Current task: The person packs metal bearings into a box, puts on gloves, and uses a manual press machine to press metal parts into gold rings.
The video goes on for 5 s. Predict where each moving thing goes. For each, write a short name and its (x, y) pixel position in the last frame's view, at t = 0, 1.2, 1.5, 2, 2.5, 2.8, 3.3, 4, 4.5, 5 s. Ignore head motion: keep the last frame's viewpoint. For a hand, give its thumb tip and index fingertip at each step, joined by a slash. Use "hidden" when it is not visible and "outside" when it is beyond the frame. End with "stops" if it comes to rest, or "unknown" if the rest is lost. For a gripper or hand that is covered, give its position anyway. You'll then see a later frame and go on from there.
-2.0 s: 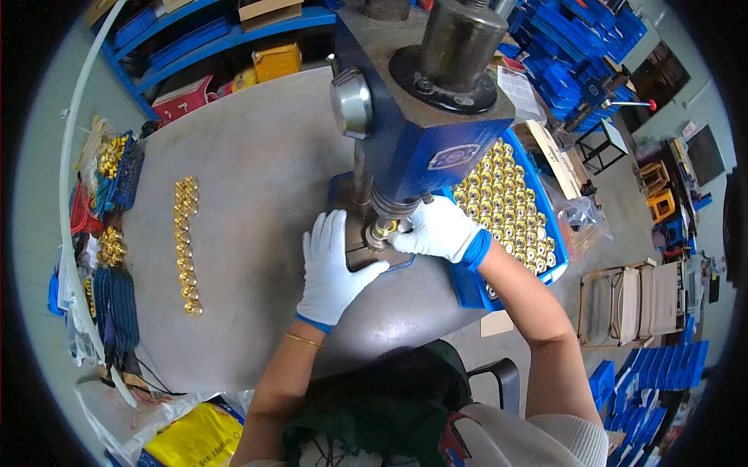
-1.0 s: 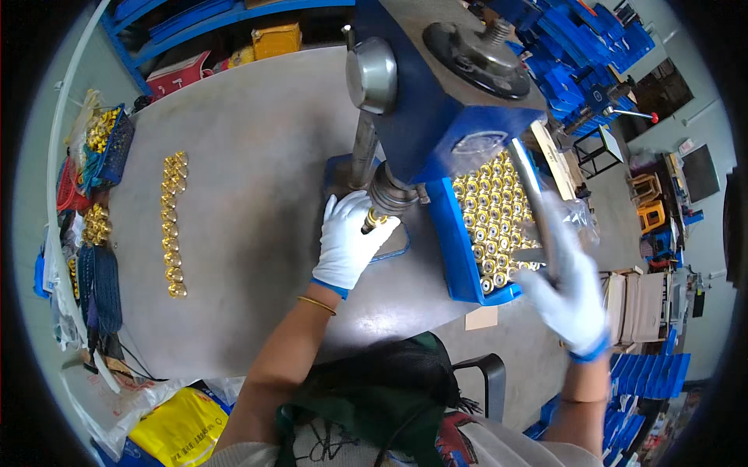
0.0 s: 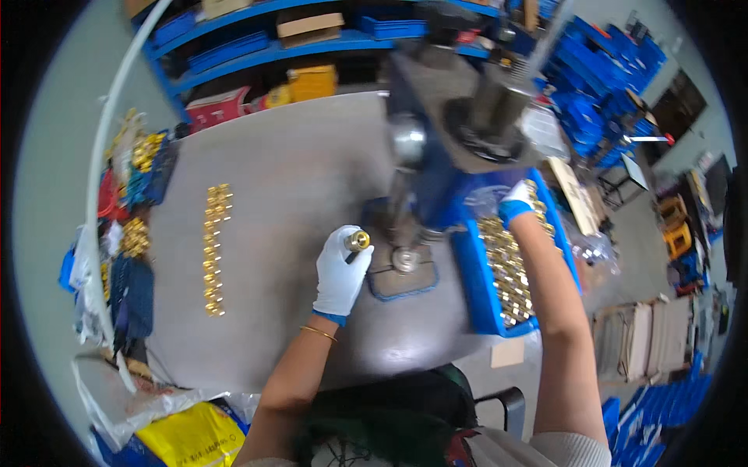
metal press lever with red knob: (554, 29) (554, 29) (620, 115) (510, 243) (555, 26) (555, 26) (555, 26) (581, 59) (520, 241) (532, 40)
gold ring with bearing: (359, 241) (214, 233) stops
gold ring with bearing: hidden (398, 257) (400, 252) (391, 258) (400, 249) (285, 243) (216, 238) (213, 246) stops
gold ring with bearing: hidden hidden hidden hidden hidden hidden (418, 254) (387, 258) (398, 256) (396, 254)
left hand: (370, 249)/(356, 231) (372, 264)/(359, 233) (406, 267)/(389, 244) (406, 267)/(389, 245) (400, 259)/(386, 243) (298, 245)/(284, 231) (226, 246)/(211, 230) (409, 267)/(394, 245) (407, 269)/(391, 248) (406, 262)/(390, 241)
right hand: (475, 176)/(482, 181) (440, 205)/(432, 180) (622, 85)/(593, 54) (506, 309)/(527, 231) (468, 157)/(472, 156) (474, 181)/(476, 173) (430, 257)/(434, 247) (633, 75)/(610, 40) (496, 287)/(516, 224) (509, 112)/(498, 110)

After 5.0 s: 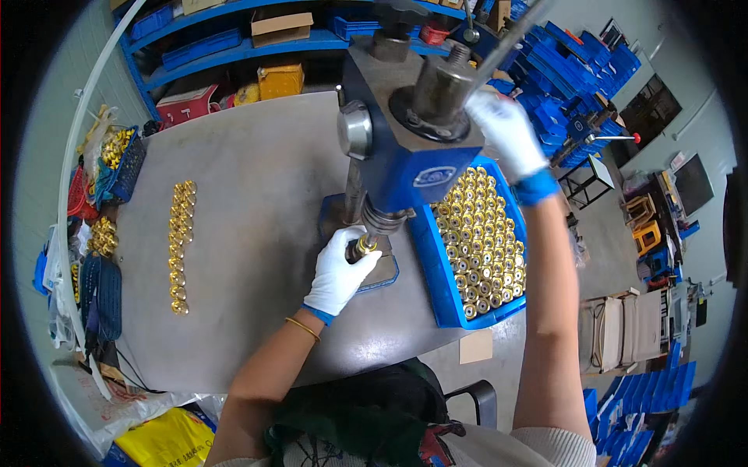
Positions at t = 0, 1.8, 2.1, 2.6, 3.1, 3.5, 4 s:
metal press lever with red knob: (510, 41) (551, 246) (495, 239) (498, 48) (523, 10) stops
gold ring with bearing: (365, 246) (186, 248) stops
gold ring with bearing: hidden (373, 248) (368, 247) (362, 250) (213, 254) (185, 258) (183, 265)
gold ring with bearing: hidden hidden hidden hidden hidden (401, 235) (373, 248)
left hand: (375, 256)/(360, 235) (391, 258)/(381, 240) (385, 258)/(367, 242) (371, 257)/(357, 236) (236, 258)/(222, 245) (198, 264)/(186, 251) (335, 257)/(322, 228)
right hand: (482, 109)/(471, 107) (563, 301)/(596, 222) (466, 286)/(493, 224) (542, 69)/(500, 54) (449, 172)/(447, 160) (407, 230)/(409, 221) (490, 84)/(456, 77)

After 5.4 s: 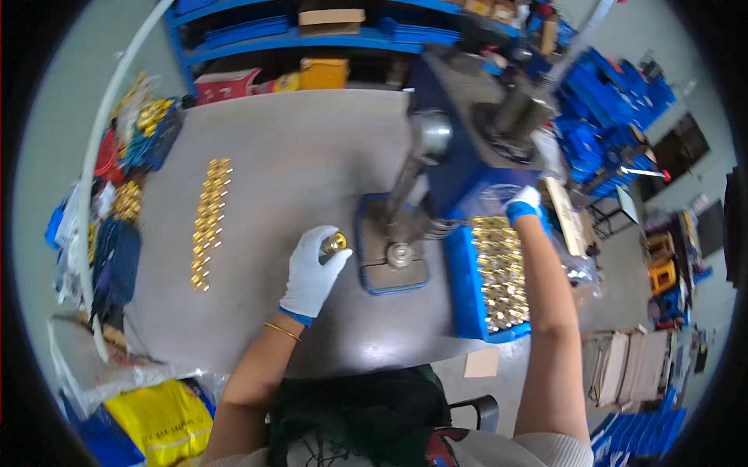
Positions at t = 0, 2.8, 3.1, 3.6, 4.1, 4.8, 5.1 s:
metal press lever with red knob: (579, 44) (579, 44) (579, 44) (579, 44) (579, 44) (526, 245) (610, 98)
gold ring with bearing: (334, 243) (217, 252) stops
gold ring with bearing: hidden (412, 243) (282, 257) (247, 262) (214, 266) stops
gold ring with bearing: hidden hidden hidden (420, 256) (410, 250) (407, 248) (403, 250)
left hand: (340, 254)/(328, 233) (397, 253)/(383, 235) (295, 263)/(279, 246) (230, 268)/(220, 253) (357, 263)/(344, 236) (418, 262)/(403, 241) (410, 260)/(400, 239)
right hand: (489, 184)/(498, 185) (492, 178)/(499, 172) (498, 196)/(502, 183) (422, 264)/(430, 259) (550, 109)/(524, 92) (501, 293)/(535, 237) (700, 136)/(670, 106)

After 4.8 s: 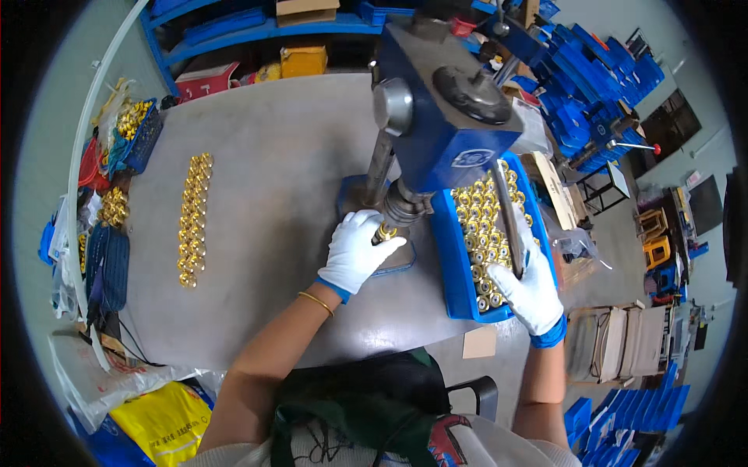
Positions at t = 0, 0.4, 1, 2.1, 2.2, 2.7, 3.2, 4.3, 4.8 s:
metal press lever with red knob: (508, 222) (588, 63) (572, 15) (572, 15) (549, 9) (517, 231) (519, 49) (553, 20) (553, 20)
gold ring with bearing: (386, 232) (381, 234) (236, 266) (197, 279) stops
gold ring with bearing: hidden hidden hidden (373, 244) (373, 244) (387, 234) (380, 232) (216, 156) (221, 153)
left hand: (399, 246)/(382, 226) (390, 244)/(378, 224) (244, 274)/(234, 257) (280, 258)/(252, 231) (347, 258)/(326, 224) (398, 247)/(383, 224) (387, 243)/(373, 220) (226, 167)/(219, 152) (384, 247)/(374, 214)
right hand: (485, 272)/(517, 213) (689, 100)/(654, 66) (504, 168)/(509, 167) (501, 111)/(488, 99) (592, 41)/(535, 18) (484, 273)/(515, 215) (604, 46)/(549, 21) (433, 229)/(437, 203) (400, 233)/(396, 207)

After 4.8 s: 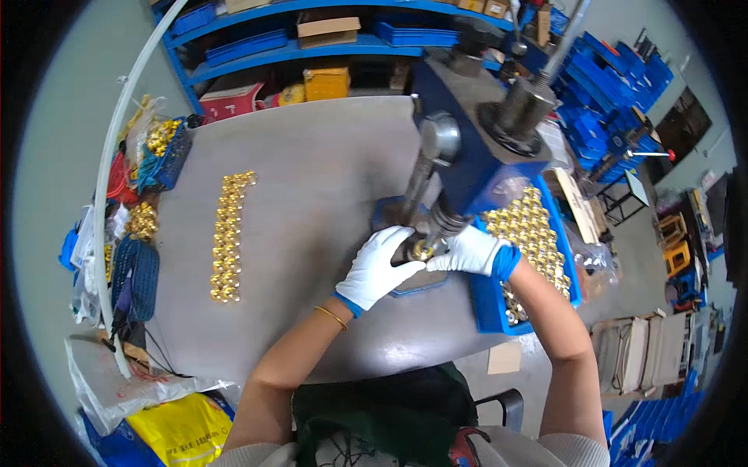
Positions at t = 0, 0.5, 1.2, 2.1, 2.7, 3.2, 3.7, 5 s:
metal press lever with red knob: (566, 41) (612, 243) (551, 81) (572, 47) (572, 47) (586, 244) (625, 219) (569, 41)
gold ring with bearing: (422, 249) (436, 251) (418, 250) (306, 208) (253, 188) stops
gold ring with bearing: hidden hidden hidden hidden (419, 252) (426, 250) (439, 251) (249, 201)
left hand: (416, 263)/(406, 232) (435, 262)/(421, 246) (417, 259)/(406, 246) (256, 202)/(249, 185) (337, 223)/(323, 203) (434, 267)/(425, 246) (435, 261)/(423, 240) (254, 206)/(245, 188)
right hand: (432, 250)/(427, 226) (609, 247)/(620, 190) (645, 83)/(586, 47) (517, 197)/(524, 176) (446, 236)/(445, 212) (606, 308)/(611, 240) (698, 255)/(692, 217) (437, 262)/(439, 246)

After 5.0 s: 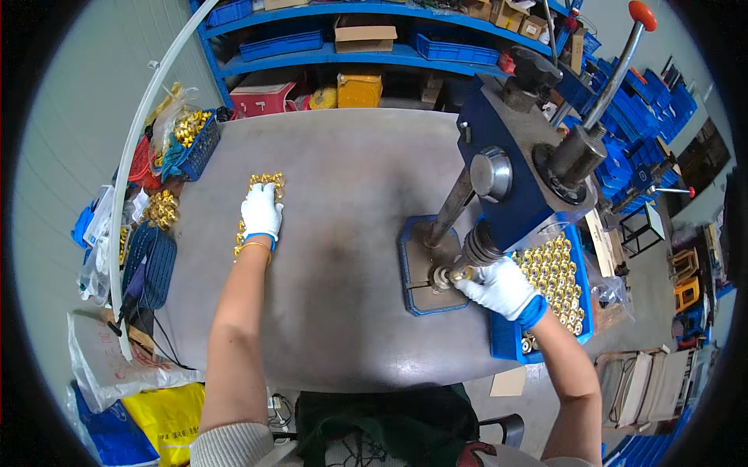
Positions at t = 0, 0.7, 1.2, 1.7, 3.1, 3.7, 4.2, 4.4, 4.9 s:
metal press lever with red knob: (614, 76) (656, 232) (575, 272) (579, 86) (606, 77) (565, 275) (613, 93) stops
gold ring with bearing: (460, 276) (457, 272) (447, 273) (449, 267) (273, 214) stops
gold ring with bearing: hidden hidden hidden hidden (445, 273) (444, 272) (441, 268) (401, 253) hidden
left hand: (282, 205)/(274, 186) (455, 284)/(447, 262) (450, 286)/(440, 261) (455, 282)/(446, 261) (442, 287)/(433, 255) (448, 287)/(438, 263) (454, 279)/(444, 260) (408, 262)/(400, 241) (281, 235)/(273, 218)
right hand: (464, 285)/(467, 268) (681, 237)/(692, 222) (587, 332)/(598, 267) (570, 182)/(577, 179) (597, 137)/(570, 120) (534, 328)/(564, 263) (565, 173)/(547, 157) (516, 238)/(518, 229) (494, 261)/(496, 248)

